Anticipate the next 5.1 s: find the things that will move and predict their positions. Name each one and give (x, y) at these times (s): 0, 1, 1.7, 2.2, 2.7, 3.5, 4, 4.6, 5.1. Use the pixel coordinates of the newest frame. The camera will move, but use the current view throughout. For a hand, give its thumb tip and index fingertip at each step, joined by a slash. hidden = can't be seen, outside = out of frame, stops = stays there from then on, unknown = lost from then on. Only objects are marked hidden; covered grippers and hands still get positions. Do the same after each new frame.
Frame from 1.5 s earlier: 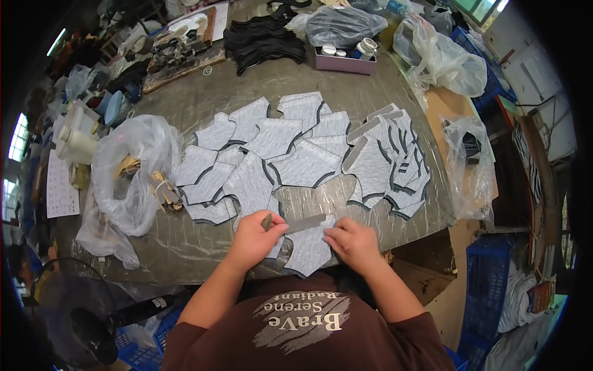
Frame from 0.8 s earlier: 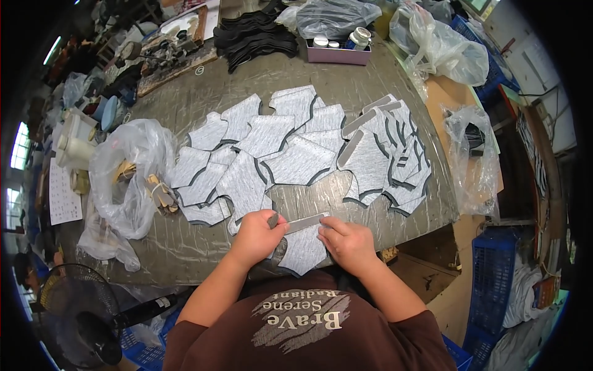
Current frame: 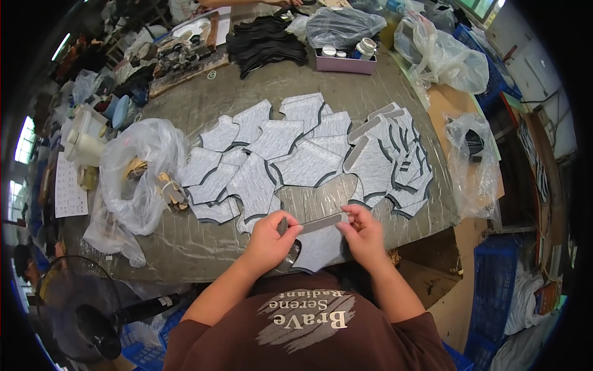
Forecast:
grey heathered fabric piece: (319, 245) (387, 189) stops
grey heathered fabric piece: (252, 185) (252, 185) (252, 185) (252, 185) (252, 185) (252, 185) (268, 204) (272, 204) (275, 206)
dark grey adhesive strip: (322, 223) (386, 167) stops
dark grey adhesive strip: hidden hidden (277, 236) (283, 244) (289, 242) (285, 240) (275, 187) stops
small bunch of paper-backed strips: (283, 226) (281, 240) (266, 252) (259, 242) (263, 233) (259, 242) (245, 192) (245, 193) (255, 191)
left hand: (293, 227)/(287, 222) (298, 256)/(280, 208) (269, 231)/(291, 220) (247, 213)/(268, 218) (282, 235)/(278, 230) (272, 239)/(268, 233) (259, 195)/(256, 196) stops
right hand: (341, 224)/(347, 211) (284, 240)/(284, 237) (283, 236)/(284, 236) (282, 227)/(282, 231) (289, 221)/(288, 228) (301, 214)/(302, 219) (291, 203)/(293, 197) (297, 204)/(296, 199) (301, 204)/(298, 199)

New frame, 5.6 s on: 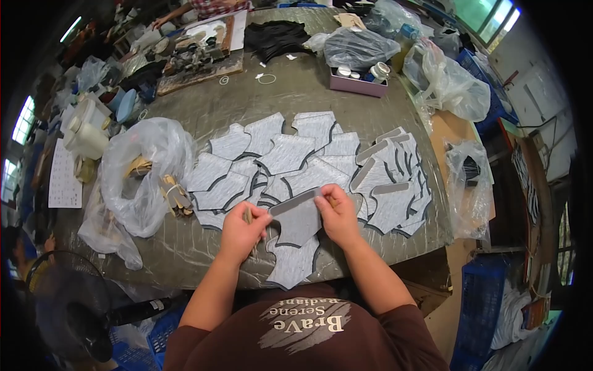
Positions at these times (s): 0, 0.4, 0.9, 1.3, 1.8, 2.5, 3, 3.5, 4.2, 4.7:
grey heathered fabric piece: (297, 218) (384, 203) stops
grey heathered fabric piece: (293, 262) (299, 248) (300, 235) (300, 235) (300, 235) (300, 235) (295, 251) (295, 251) (298, 250) (300, 251)
dark grey adhesive strip: (295, 201) (384, 182) stops
dark grey adhesive strip: hidden hidden hidden hidden (300, 273) (284, 226) (291, 230) (291, 230) (295, 230) (300, 235)
small bunch of paper-backed strips: (249, 223) (271, 236) (282, 250) (285, 252) (273, 253) (248, 240) (258, 233) (262, 233) (265, 237) (257, 264)
tan backing paper scraps: hidden hidden hidden hidden (302, 263) (347, 225) hidden hidden hidden (334, 244)
left hand: (270, 222)/(265, 218) (290, 251)/(285, 232) (298, 264)/(289, 215) (298, 261)/(292, 218) (283, 250)/(281, 243) (266, 233)/(263, 234) (274, 236)/(270, 238) (273, 237)/(269, 239) (274, 237)/(269, 235) (274, 231)/(276, 229)
right hand: (316, 201)/(316, 195) (412, 184)/(416, 177) (287, 253)/(285, 250) (288, 253)/(289, 254) (294, 250)/(295, 255) (335, 225)/(338, 222) (308, 250)/(310, 241) (310, 247)/(310, 240) (317, 237)/(319, 223) (321, 233)/(324, 228)

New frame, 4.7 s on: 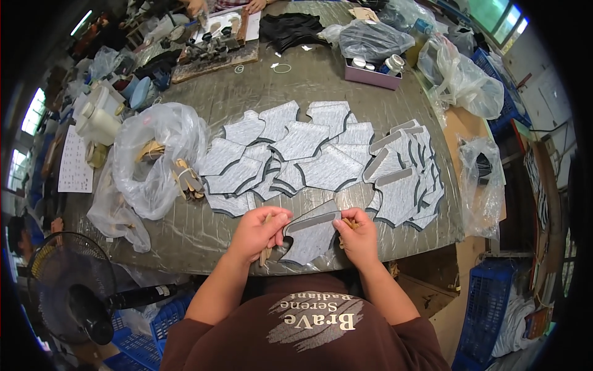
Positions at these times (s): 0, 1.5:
grey heathered fabric piece: (310, 238) (394, 212)
grey heathered fabric piece: (320, 209) (309, 217)
dark grey adhesive strip: (311, 222) (392, 192)
small bunch of paper-backed strips: (266, 250) (308, 249)
tan backing paper scraps: (345, 234) (325, 244)
left hand: (285, 218)/(287, 216) (324, 268)/(316, 216)
right hand: (333, 222)/(336, 218) (305, 245)/(303, 246)

